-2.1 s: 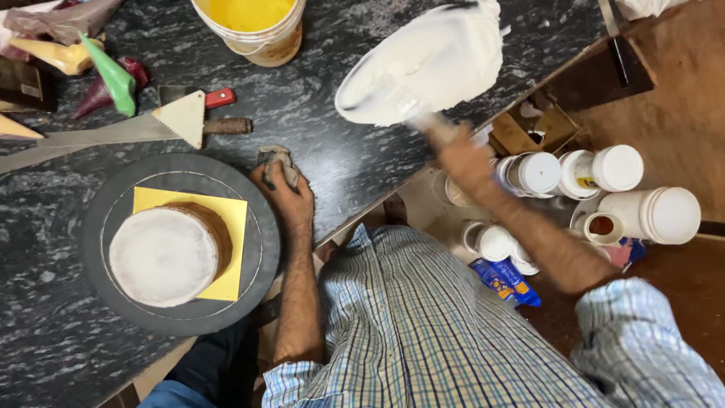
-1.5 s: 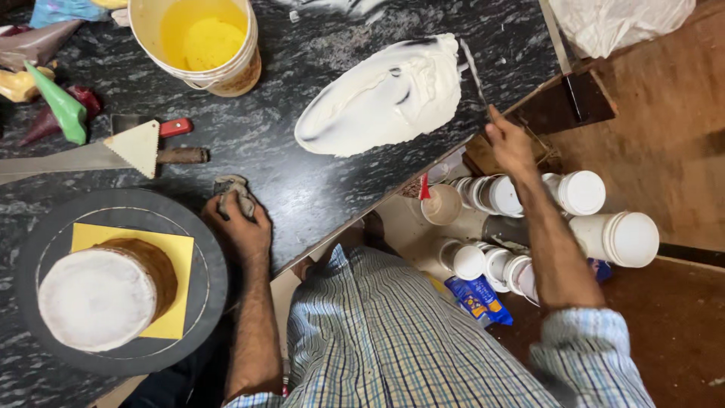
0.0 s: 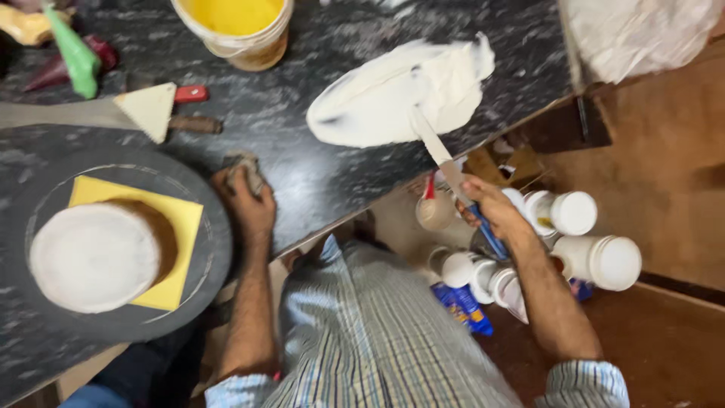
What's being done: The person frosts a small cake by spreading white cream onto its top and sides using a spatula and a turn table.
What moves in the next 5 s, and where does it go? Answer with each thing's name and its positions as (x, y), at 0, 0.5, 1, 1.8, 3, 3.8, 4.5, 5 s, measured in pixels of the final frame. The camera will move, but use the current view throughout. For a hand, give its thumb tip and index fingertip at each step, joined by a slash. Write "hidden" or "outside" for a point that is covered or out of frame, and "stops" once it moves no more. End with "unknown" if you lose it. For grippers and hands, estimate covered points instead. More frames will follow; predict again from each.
blue-handled icing spatula: (453, 176) (493, 134) (446, 118) (491, 135) (508, 107) (389, 150) (424, 127) (480, 121)
right hand: (468, 181)/(463, 187) (491, 148)/(484, 129) (435, 145)/(431, 117) (497, 154)/(492, 150) (512, 136)/(517, 109) (413, 176)/(400, 136) (437, 155)/(433, 131) (469, 134)/(470, 116)

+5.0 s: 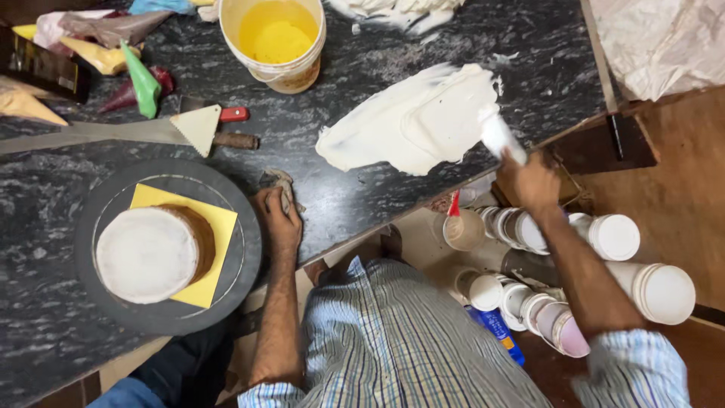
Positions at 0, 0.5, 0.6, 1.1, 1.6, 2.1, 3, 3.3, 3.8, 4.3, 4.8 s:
blue-handled icing spatula: (513, 153) (467, 150) (389, 175) (408, 187) (476, 199) (444, 190) (541, 127) (453, 150) (489, 156) (453, 143) (517, 118)
right hand: (501, 166)/(503, 148) (460, 153)/(457, 160) (409, 192)/(411, 186) (415, 204)/(409, 183) (493, 205)/(484, 214) (446, 207)/(456, 188) (537, 139)/(545, 116) (485, 173)/(474, 149) (477, 179)/(482, 149) (446, 153)/(449, 147) (521, 144)/(521, 122)

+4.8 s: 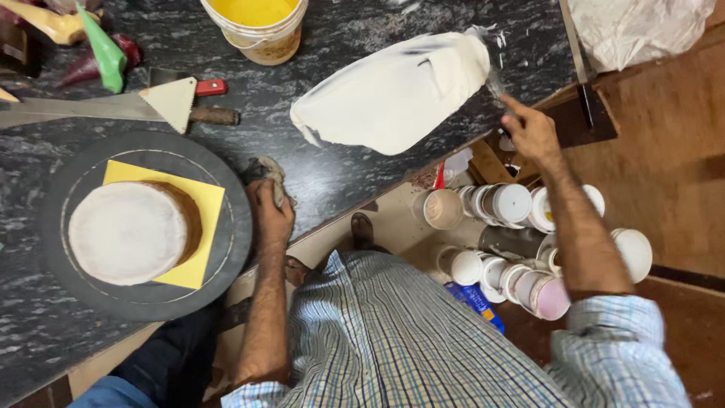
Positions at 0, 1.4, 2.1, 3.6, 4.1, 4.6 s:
blue-handled icing spatula: (500, 94) (406, 155) (363, 184) (433, 144) (432, 159) (443, 148)
right hand: (504, 120)/(504, 98) (424, 165)/(413, 146) (376, 197)/(368, 176) (440, 176)/(435, 145) (443, 173)/(434, 179) (448, 163)/(465, 145)

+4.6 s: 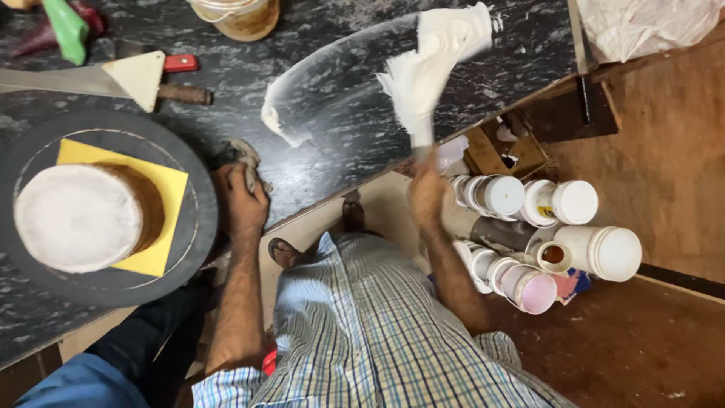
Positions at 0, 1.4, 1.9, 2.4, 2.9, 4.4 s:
blue-handled icing spatula: (423, 142) (447, 100) (485, 76) (406, 126) (427, 123) (514, 119)
right hand: (427, 157)/(445, 140) (451, 128)/(442, 97) (486, 101)/(486, 80) (414, 151)/(410, 127) (428, 150)/(423, 129) (485, 261)/(484, 249)

